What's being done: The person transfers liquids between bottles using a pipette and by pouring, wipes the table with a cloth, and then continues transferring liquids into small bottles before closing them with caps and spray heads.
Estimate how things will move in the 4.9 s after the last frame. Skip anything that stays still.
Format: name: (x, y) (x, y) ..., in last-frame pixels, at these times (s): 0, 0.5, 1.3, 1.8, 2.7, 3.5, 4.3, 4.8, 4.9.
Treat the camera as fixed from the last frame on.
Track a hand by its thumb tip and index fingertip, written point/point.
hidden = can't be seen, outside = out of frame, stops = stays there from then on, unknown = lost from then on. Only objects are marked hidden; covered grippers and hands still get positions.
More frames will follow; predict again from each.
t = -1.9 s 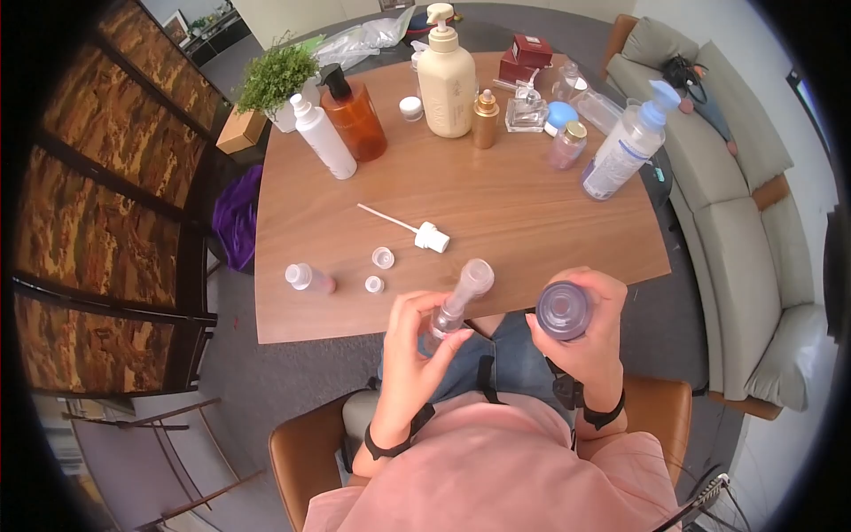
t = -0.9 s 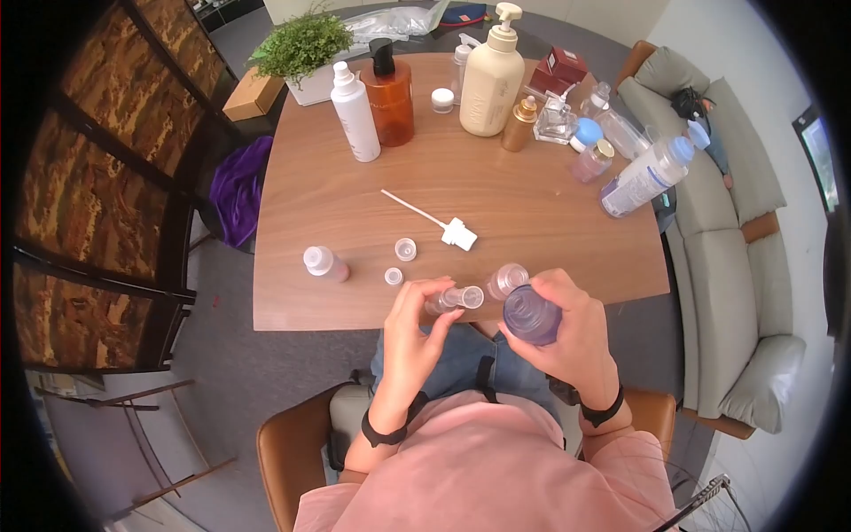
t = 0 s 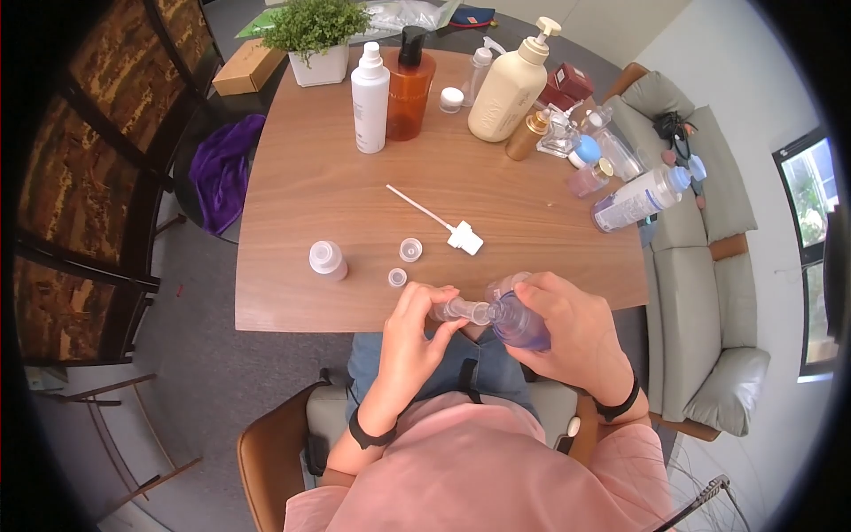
right hand: (512, 348)/(513, 285) (522, 343)/(516, 288) (529, 337)/(520, 286) (536, 334)/(519, 288) (536, 329)/(518, 288) (536, 320)/(517, 289) stops

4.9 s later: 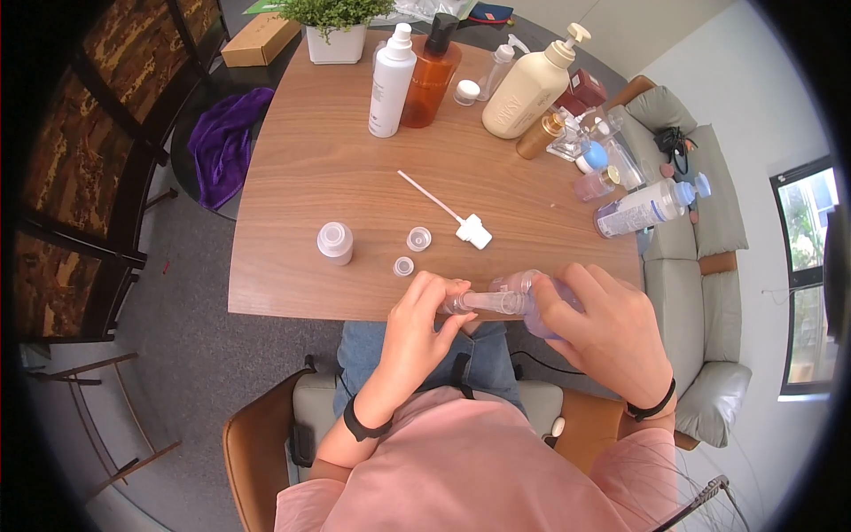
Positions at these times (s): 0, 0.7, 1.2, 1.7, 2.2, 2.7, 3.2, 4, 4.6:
translucent purple bottle: (552, 310) (553, 309) (553, 309) (553, 308) (552, 309) (551, 310) (547, 312) (665, 322) (634, 289)
right hand: (558, 316)/(539, 287) (558, 316)/(538, 289) (558, 317)/(537, 288) (557, 316)/(537, 290) (558, 316)/(534, 290) (558, 316)/(534, 290) (544, 327)/(532, 289) (632, 317)/(676, 286) (611, 283)/(648, 262)

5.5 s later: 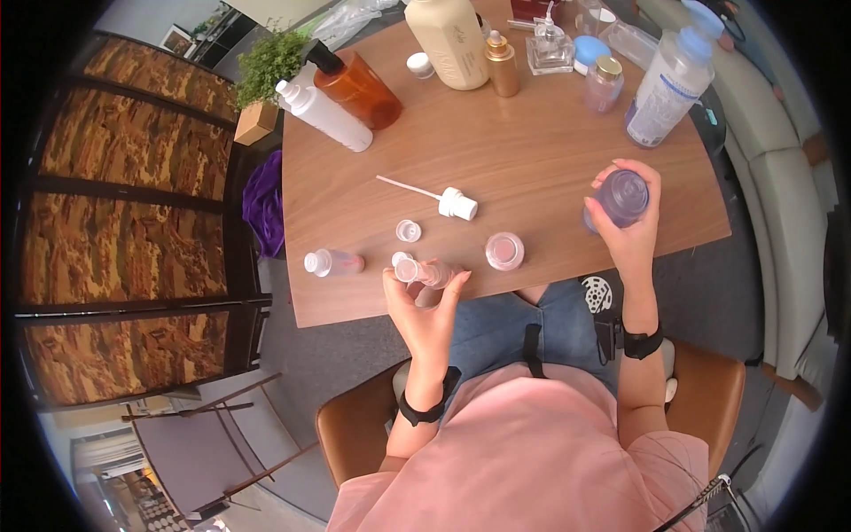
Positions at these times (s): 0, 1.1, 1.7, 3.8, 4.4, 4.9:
left hand: (466, 271)/(425, 268) (458, 275)/(437, 265) (463, 270)/(434, 252) (462, 271)/(423, 239) stops

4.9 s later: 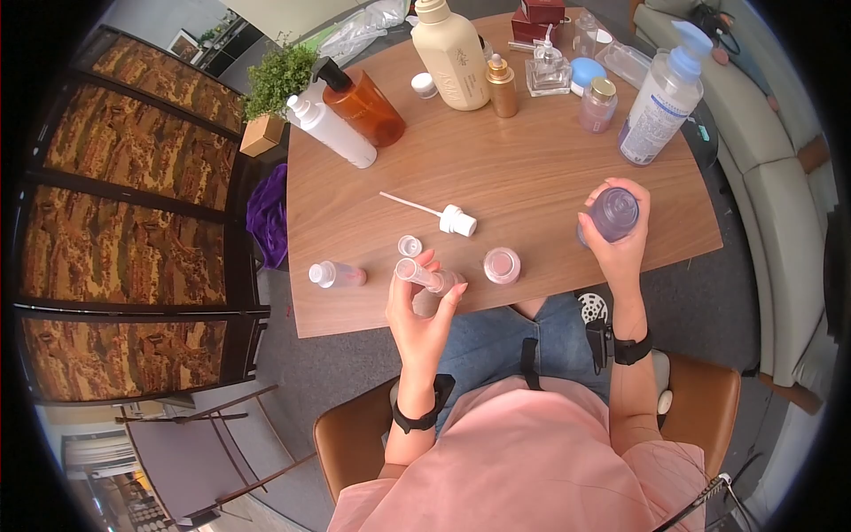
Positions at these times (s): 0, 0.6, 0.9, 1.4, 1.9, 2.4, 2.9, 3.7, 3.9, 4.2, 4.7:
translucent purple bottle: (609, 217) (608, 220) (615, 221) (506, 260) (470, 241) (473, 230) (475, 224) (471, 226) (471, 224) stops
left hand: (463, 284)/(426, 253) (458, 287)/(424, 254) (461, 294)/(426, 255) (459, 294)/(425, 260) (458, 295)/(426, 263) (453, 295)/(426, 265) (453, 296)/(425, 265) (452, 297)/(425, 267) stops
right hand: (577, 217)/(608, 180) (578, 220)/(603, 188) (581, 223)/(608, 186) (498, 257)/(477, 212) (489, 249)/(428, 207) (490, 239)/(425, 206) (479, 231)/(425, 205) (473, 234)/(419, 208) (473, 233)/(418, 208) unknown

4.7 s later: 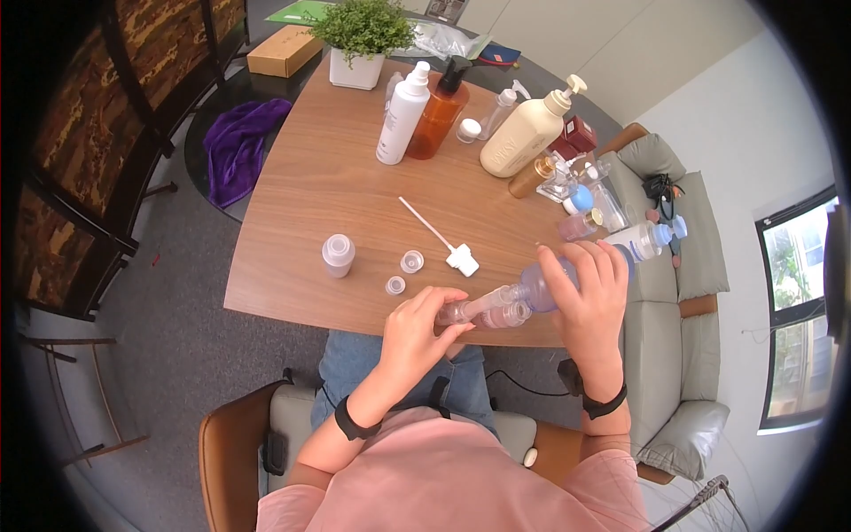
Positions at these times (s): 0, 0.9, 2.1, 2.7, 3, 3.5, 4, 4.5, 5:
translucent purple bottle: (572, 277) (571, 274) (581, 268) (593, 288) (581, 303) stops
right hand: (552, 281)/(541, 250) (551, 280)/(538, 248) (556, 271)/(546, 249) (561, 288)/(591, 258) (564, 296)/(591, 277) (569, 306)/(594, 290) (566, 304)/(589, 289) (567, 302)/(590, 288) (570, 299)/(593, 288)

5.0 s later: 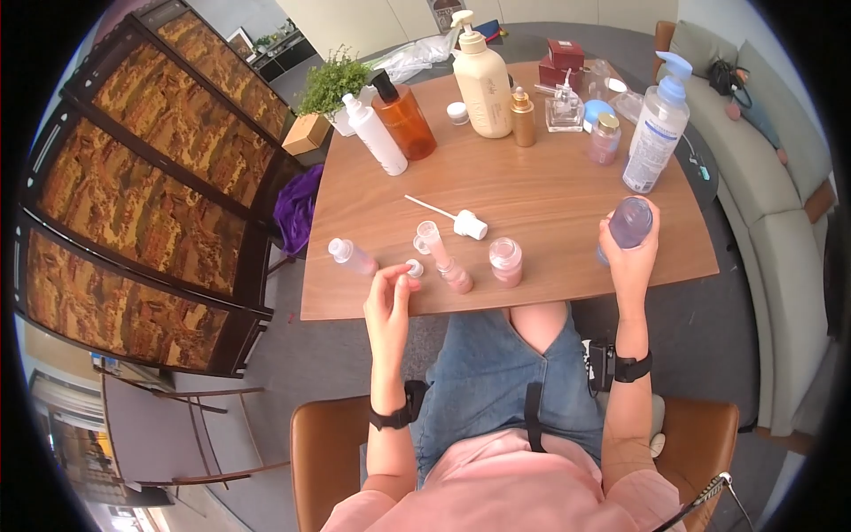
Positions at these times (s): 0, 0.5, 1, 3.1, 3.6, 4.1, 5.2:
left hand: (403, 276)/(406, 268) (373, 256)/(404, 287) (381, 255)/(403, 291) unknown

